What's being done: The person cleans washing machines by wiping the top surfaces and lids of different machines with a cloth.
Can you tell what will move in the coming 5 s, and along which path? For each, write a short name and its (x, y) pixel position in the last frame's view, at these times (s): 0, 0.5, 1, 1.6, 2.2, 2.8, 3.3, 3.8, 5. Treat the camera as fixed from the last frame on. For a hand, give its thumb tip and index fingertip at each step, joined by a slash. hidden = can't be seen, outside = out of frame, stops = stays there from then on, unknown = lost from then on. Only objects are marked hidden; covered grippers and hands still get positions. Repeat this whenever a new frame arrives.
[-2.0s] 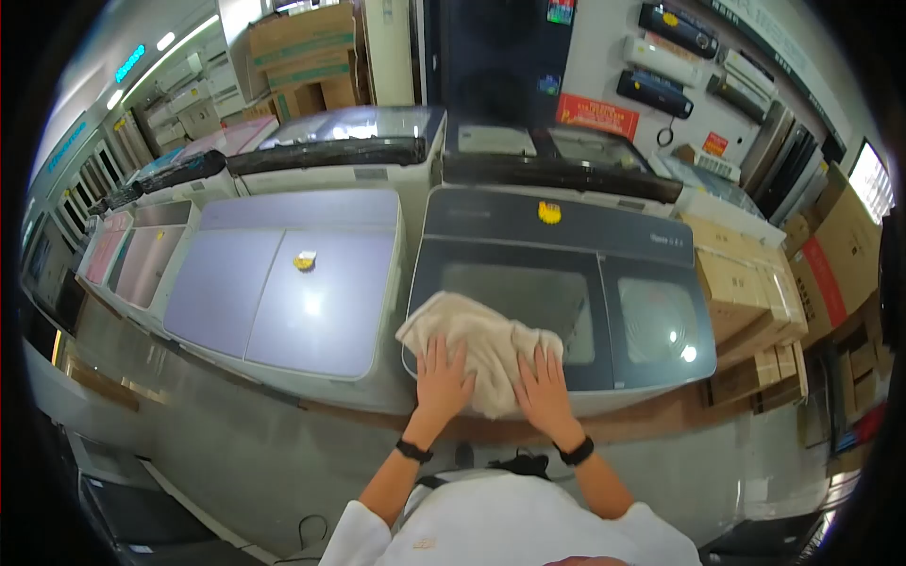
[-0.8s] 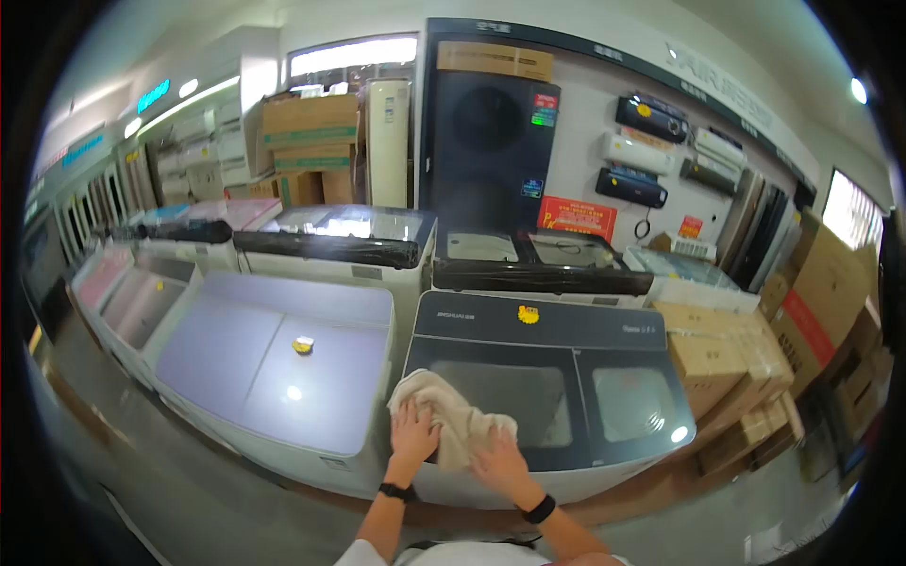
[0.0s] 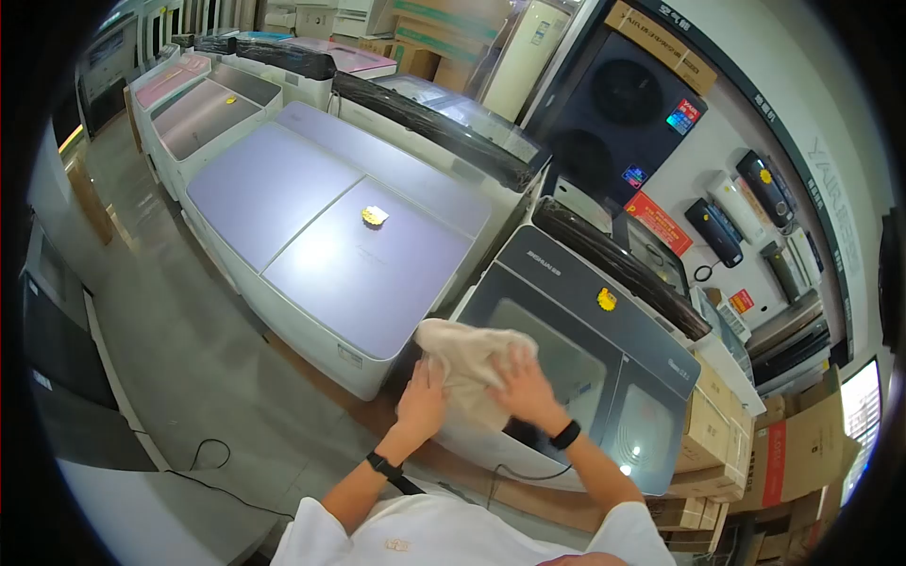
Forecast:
beige cleaning cloth: (471, 365) (465, 346) (510, 301) (569, 337) (608, 354) (627, 382) (634, 434) (638, 460) (625, 455)
left hand: (448, 390)/(436, 357) (458, 386)/(448, 345) (486, 348)/(471, 305) (542, 356)/(544, 319) (595, 380)/(591, 347) (598, 404)/(608, 370) (599, 450)/(616, 418) (600, 484)/(625, 457) (592, 481)/(610, 452)
right hand: (489, 390)/(497, 358) (472, 378)/(471, 353) (519, 314)/(526, 290) (574, 360)/(592, 348) (608, 378)/(616, 366) (639, 402)/(645, 385) (646, 459)/(650, 441) (642, 487)/(649, 474) (641, 477)/(646, 465)

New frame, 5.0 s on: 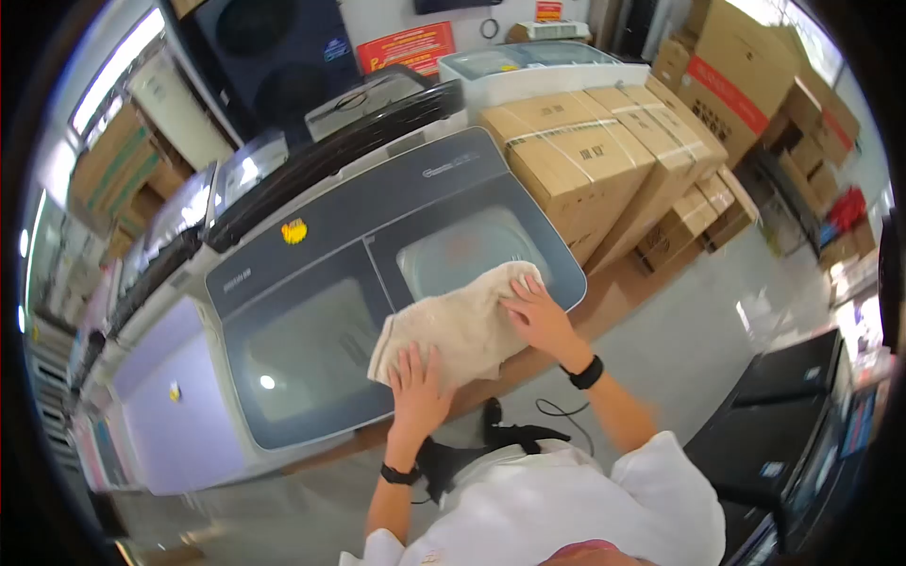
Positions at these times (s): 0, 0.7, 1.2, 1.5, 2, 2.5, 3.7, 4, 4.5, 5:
beige cleaning cloth: (457, 328) (337, 387) (286, 410) (288, 422) (310, 407) (441, 346) (542, 292) (529, 272) (521, 276) (510, 267)
left hand: (451, 387)/(431, 348) (343, 414)/(313, 395) (278, 418)/(252, 407) (288, 437)/(262, 425) (323, 426)/(298, 409) (451, 380)/(432, 349) (542, 337)/(536, 297) (545, 302)/(531, 268) (526, 321)/(516, 285) (495, 300)/(490, 268)
right hand: (513, 321)/(506, 304) (389, 404)/(368, 379) (320, 420)/(299, 396) (337, 443)/(316, 423) (363, 433)/(342, 412) (485, 355)/(475, 335) (584, 288)/(578, 287) (564, 254)/(568, 262) (544, 256)/(556, 231) (528, 266)/(526, 234)

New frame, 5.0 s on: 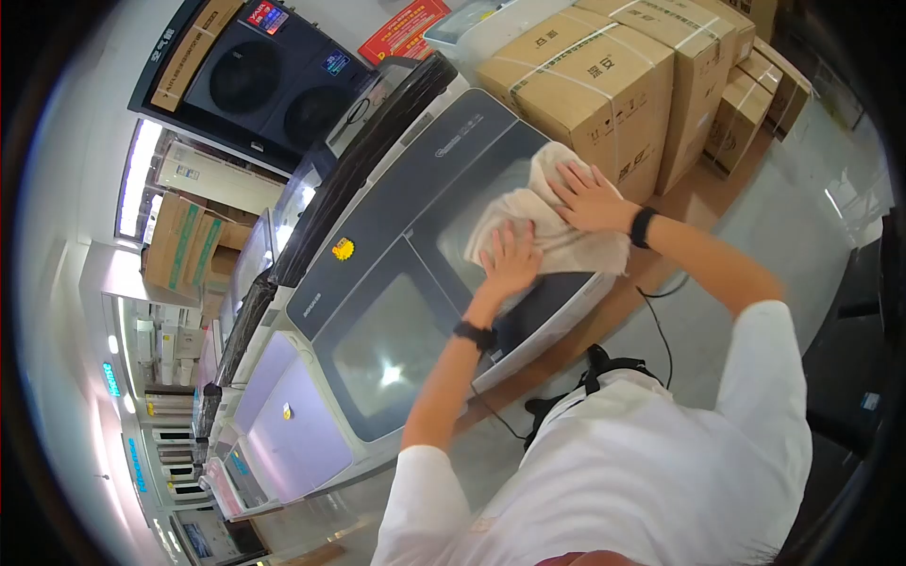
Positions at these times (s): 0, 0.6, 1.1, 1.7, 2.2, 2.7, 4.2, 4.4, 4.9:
beige cleaning cloth: (546, 219) (524, 213) (467, 165) (422, 206) (416, 262) (414, 336) (476, 332) (488, 310) (488, 328)
left hand: (542, 257)/(529, 226) (514, 259)/(501, 228) (467, 197)/(455, 178) (421, 233)/(399, 214) (412, 290)/(391, 278) (408, 371)/(388, 356) (480, 364)/(438, 349) (498, 346)/(456, 326) (485, 364)/(445, 351)
right hand: (563, 214)/(551, 180) (537, 228)/(522, 198) (468, 161)/(465, 129) (427, 208)/(416, 180) (428, 264)/(412, 244) (435, 344)/(412, 330) (515, 355)/(500, 321) (526, 319)/(514, 283) (525, 331)/(510, 299)

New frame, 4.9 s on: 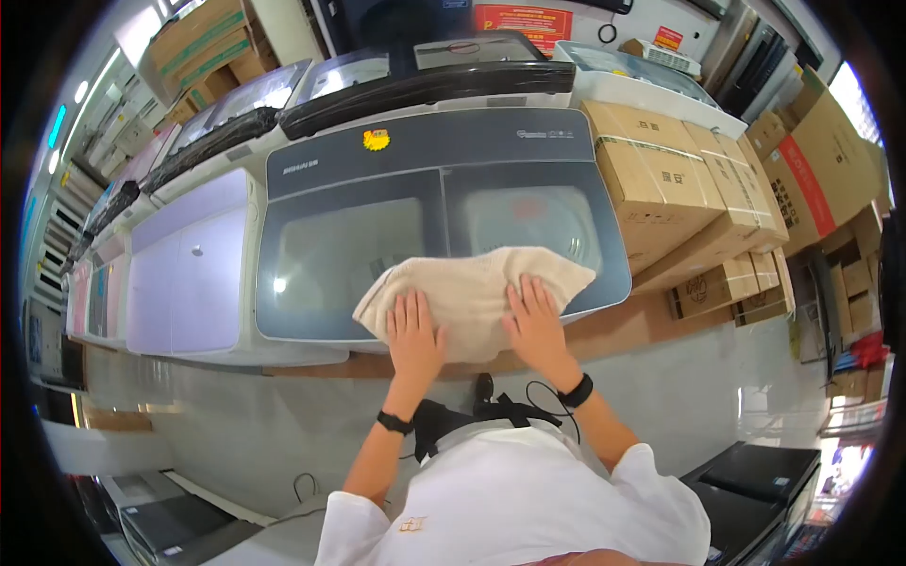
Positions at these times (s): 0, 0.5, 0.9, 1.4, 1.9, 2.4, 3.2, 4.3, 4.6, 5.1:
beige cleaning cloth: (473, 297) (424, 313) (394, 305) (328, 299) (309, 288) (422, 294) (582, 274) (715, 319) (769, 382) (765, 514)
left hand: (446, 328)/(419, 293) (407, 337)/(378, 306) (389, 324)/(359, 295) (321, 318)/(293, 294) (295, 304)/(272, 282) (396, 324)/(383, 286) (560, 316)/(563, 277) (685, 345)/(689, 337) (745, 385)/(755, 383) (772, 488)/(780, 494)
right hand: (503, 321)/(510, 286) (462, 327)/(456, 298) (421, 335)/(411, 306) (355, 334)/(343, 307) (317, 319)/(313, 290) (461, 300)/(468, 278) (618, 279)/(627, 266) (714, 332)/(715, 321) (764, 391)/(770, 385) (760, 524)/(765, 526)

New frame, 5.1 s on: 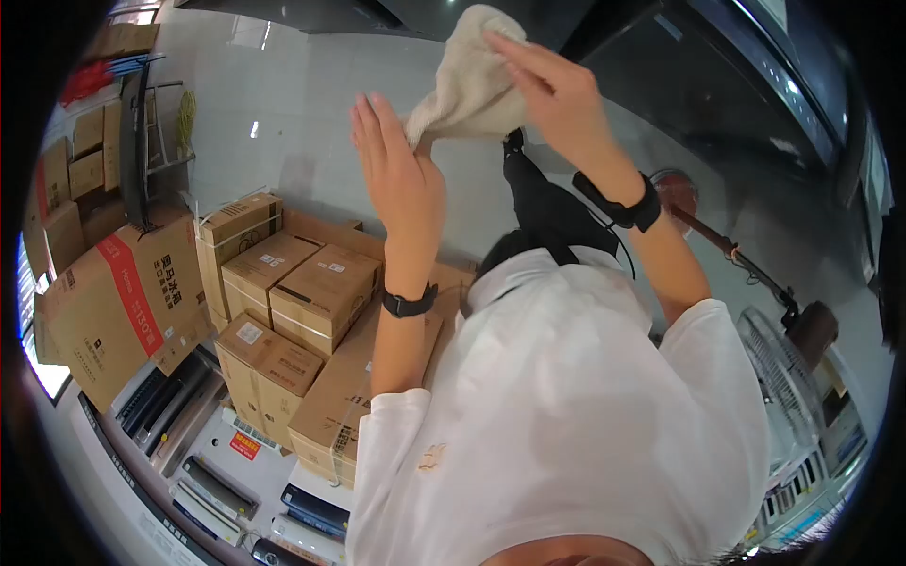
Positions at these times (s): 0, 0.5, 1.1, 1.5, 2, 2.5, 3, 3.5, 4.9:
beige cleaning cloth: (471, 82) hidden outside outside outside outside outside outside outside

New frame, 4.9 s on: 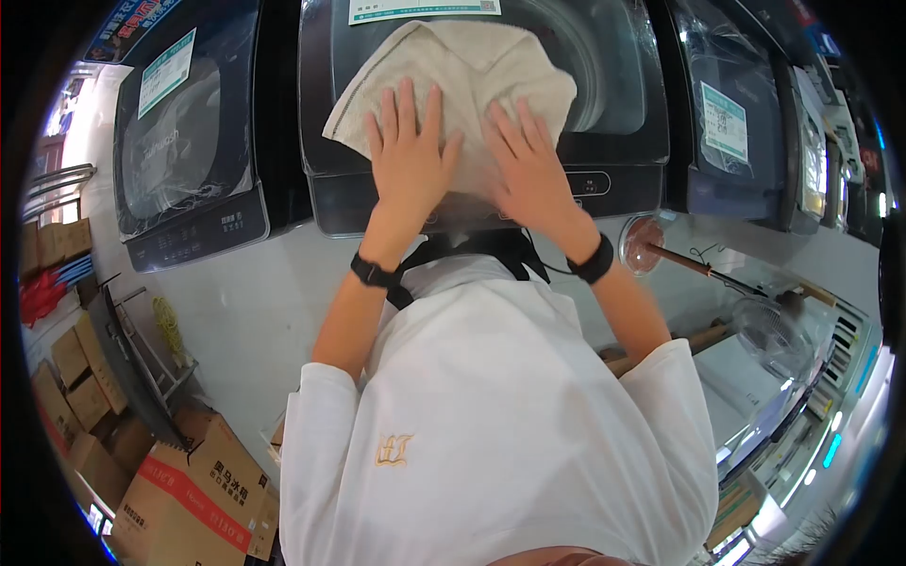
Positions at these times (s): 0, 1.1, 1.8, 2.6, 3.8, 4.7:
beige cleaning cloth: (453, 99) (466, 90) (466, 92) (597, 102) (748, 163) (696, 394)
left hand: (455, 134)/(439, 87) (457, 111)/(434, 63) (459, 112)/(435, 65) (598, 163)/(593, 119) (716, 198)/(728, 181) (713, 367)/(712, 366)
right hand: (484, 169)/(485, 121) (500, 112)/(510, 68) (501, 126)/(496, 87) (625, 168)/(619, 152) (734, 204)/(741, 193) (698, 405)/(694, 400)

